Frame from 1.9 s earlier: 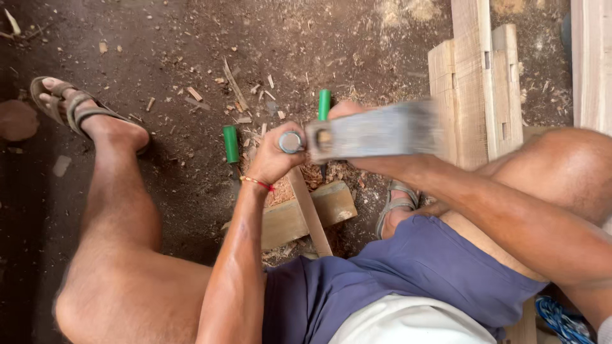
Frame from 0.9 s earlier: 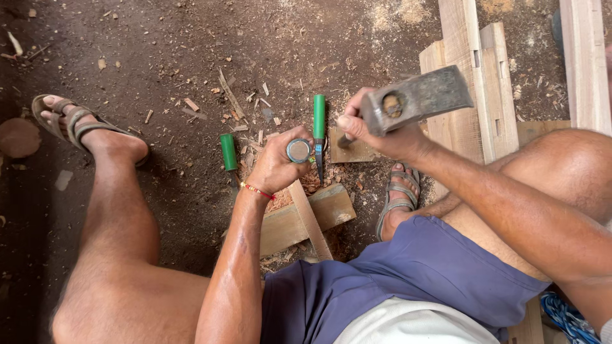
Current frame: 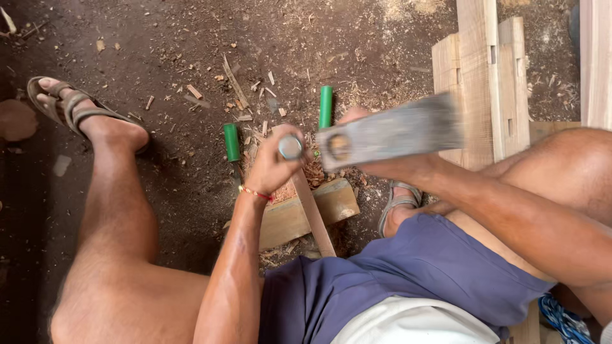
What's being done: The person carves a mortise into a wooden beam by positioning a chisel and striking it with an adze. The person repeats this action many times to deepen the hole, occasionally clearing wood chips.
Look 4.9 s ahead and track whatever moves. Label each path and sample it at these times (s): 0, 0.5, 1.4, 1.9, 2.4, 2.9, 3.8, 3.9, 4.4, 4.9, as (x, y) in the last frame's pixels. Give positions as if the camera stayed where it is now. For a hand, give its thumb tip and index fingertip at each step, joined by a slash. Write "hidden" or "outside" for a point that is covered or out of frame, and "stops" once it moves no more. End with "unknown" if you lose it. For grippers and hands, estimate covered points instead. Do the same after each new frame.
adze with metal head and dark handle: (382, 136) (437, 100) (414, 53) (374, 80) (347, 106) (343, 103) stops
wide-blade chisel with green handle: (291, 149) (246, 162) (253, 151) stops
narrow wooden beam with mortise: (309, 205) (309, 205) (309, 205) (309, 205) (309, 205) (309, 205) (291, 175) (293, 178) (284, 175) (286, 174)
left hand: (313, 162)/(308, 143) (245, 122)/(222, 123) outside (207, 276)/(216, 256) (255, 225)/(257, 221) (267, 232)/(269, 230) (286, 240)/(288, 237) stops
right hand: (334, 148)/(347, 141) (376, 114)/(392, 109) (385, 91)/(390, 88) (367, 93)/(376, 82) (358, 118)/(357, 107) (303, 163)/(300, 166) (304, 179)/(308, 170) (304, 180)/(311, 167) (290, 184)/(304, 163) (290, 181)/(302, 160)

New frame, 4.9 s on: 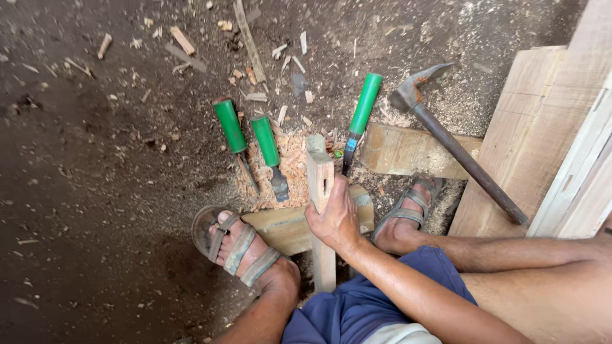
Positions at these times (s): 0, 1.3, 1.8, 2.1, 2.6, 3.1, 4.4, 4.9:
adze with metal head and dark handle: (442, 134) (457, 111) outside hidden outside outside outside outside
narrow chisel with green handle and blue label: (359, 124) (359, 124) (359, 124) (359, 124) (344, 90) (352, 84) (324, 183) (344, 185)
left hand: (292, 259)/(293, 250) outside outside (142, 134)/(144, 95) (358, 82)/(338, 57) (363, 80)/(354, 65) (360, 183)/(351, 179) (384, 187)/(370, 181)
right hand: (312, 201)/(331, 175) (430, 119)/(432, 128) outside outside (558, 90)/(564, 84) (531, 98)/(534, 95) (533, 95)/(539, 87) (530, 99)/(539, 89)

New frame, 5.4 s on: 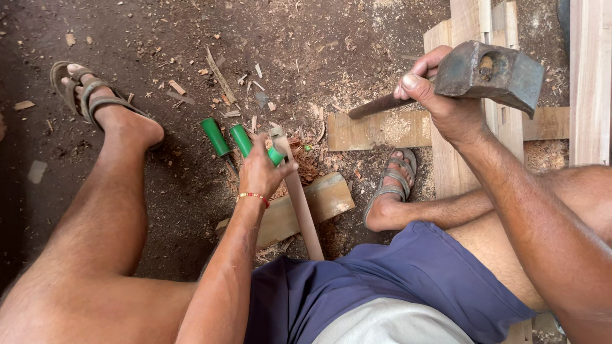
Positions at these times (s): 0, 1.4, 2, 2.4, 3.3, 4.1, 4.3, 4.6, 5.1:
adze with metal head and dark handle: (464, 78) (459, 82) (454, 88) (448, 93) (448, 92) (442, 100) (439, 110) (449, 127) (382, 114)
narrow chisel with green handle and blue label: (274, 156) (283, 137) (286, 127) (264, 127) (282, 127) (280, 133) (291, 135) (295, 139) (293, 145)
left hand: (297, 165)/(267, 134) (314, 139)/(298, 134) (304, 129)/(300, 123) (296, 120)/(280, 116) (309, 131)/(297, 124) (307, 138)/(296, 131) (314, 143)/(306, 132) (318, 146)/(309, 135) (318, 154)/(319, 127)
right hand: (407, 80)/(416, 74) (401, 84)/(409, 79) (391, 92)/(399, 90) (386, 100)/(394, 95) (382, 100)/(390, 93) (375, 108)/(383, 101) (368, 119)/(374, 111) (363, 122)/(375, 104) (356, 144)/(347, 109)

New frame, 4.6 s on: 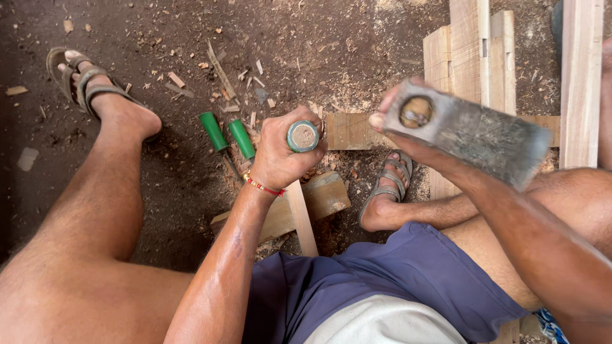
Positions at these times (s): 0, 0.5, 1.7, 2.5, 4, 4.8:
adze with metal head and dark handle: (454, 131) (390, 116) (462, 165) (455, 107) (414, 102) (437, 81)
narrow chisel with green handle and blue label: (301, 139) (299, 145) (307, 151) (303, 161) (296, 123) (314, 137)
left hand: (324, 146)/(316, 135) (324, 154)/(325, 127) (328, 166)/(324, 142) (322, 172)/(320, 159) (325, 127)/(315, 118) (333, 148)/(329, 132)
right hand: (369, 124)/(381, 106) (363, 145)/(355, 111) (378, 133)/(379, 126) (352, 137)/(354, 125) (363, 97)/(374, 100) (383, 78)/(396, 85)

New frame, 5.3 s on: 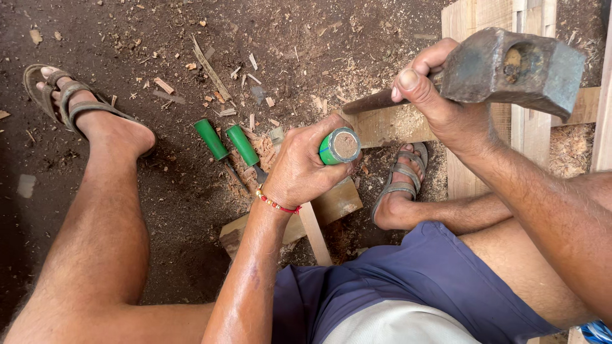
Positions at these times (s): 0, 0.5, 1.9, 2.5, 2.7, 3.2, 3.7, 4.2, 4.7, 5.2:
adze with metal head and dark handle: (483, 75) (479, 77) (470, 86) (495, 128) (396, 139) (425, 125) (462, 186) (439, 93) (493, 81) (471, 98)
narrow chisel with green handle and blue label: (334, 148) (339, 151) (344, 151) (327, 160) (307, 171) (305, 157) (314, 154) (229, 181) (236, 177) (235, 181)
left hand: (350, 164)/(349, 143) (353, 166)/(353, 142) (355, 169)/(358, 140) (341, 181)/(343, 154) (341, 182)/(341, 155) (334, 179)/(336, 153) (340, 154)/(326, 139) (241, 159)/(214, 166) (249, 165)/(226, 168) (244, 169)/(222, 172)
right hand: (405, 79)/(419, 81) (400, 81)/(416, 81) (384, 93)/(397, 89) (343, 165)/(350, 155) (350, 162)/(354, 149) (348, 169)/(345, 146) (369, 172)/(377, 140) (382, 97)/(396, 95) (401, 85)/(421, 79) (379, 108)/(402, 96)

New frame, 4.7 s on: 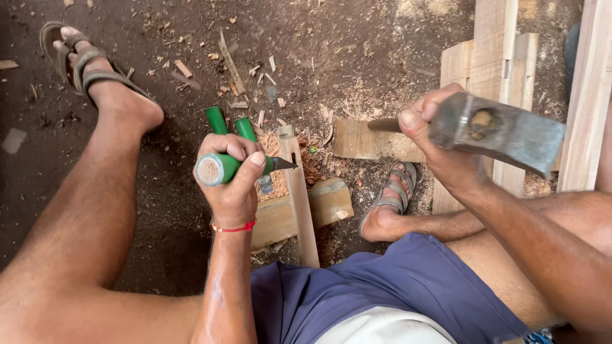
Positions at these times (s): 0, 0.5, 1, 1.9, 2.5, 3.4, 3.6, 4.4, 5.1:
adze with metal head and dark handle: (478, 129) (458, 139) (461, 135) (455, 139) (452, 144) (255, 176) (298, 162) (347, 154) (369, 161)
left hand: (260, 159)/(238, 157) (253, 162)/(233, 161) (252, 163)/(231, 160) (250, 162)/(231, 160) (246, 166)/(228, 162) (268, 174)/(239, 145) (281, 168)/(253, 147) (304, 159)/(290, 142) (314, 153)/(313, 148)
right hand: (404, 117)/(421, 115) (382, 132)/(403, 126) (382, 129)/(403, 123) (375, 134)/(395, 128) (369, 140)/(387, 136) (258, 169)/(259, 145) (293, 166)/(281, 147) (343, 150)/(337, 136) (344, 164)/(357, 156)

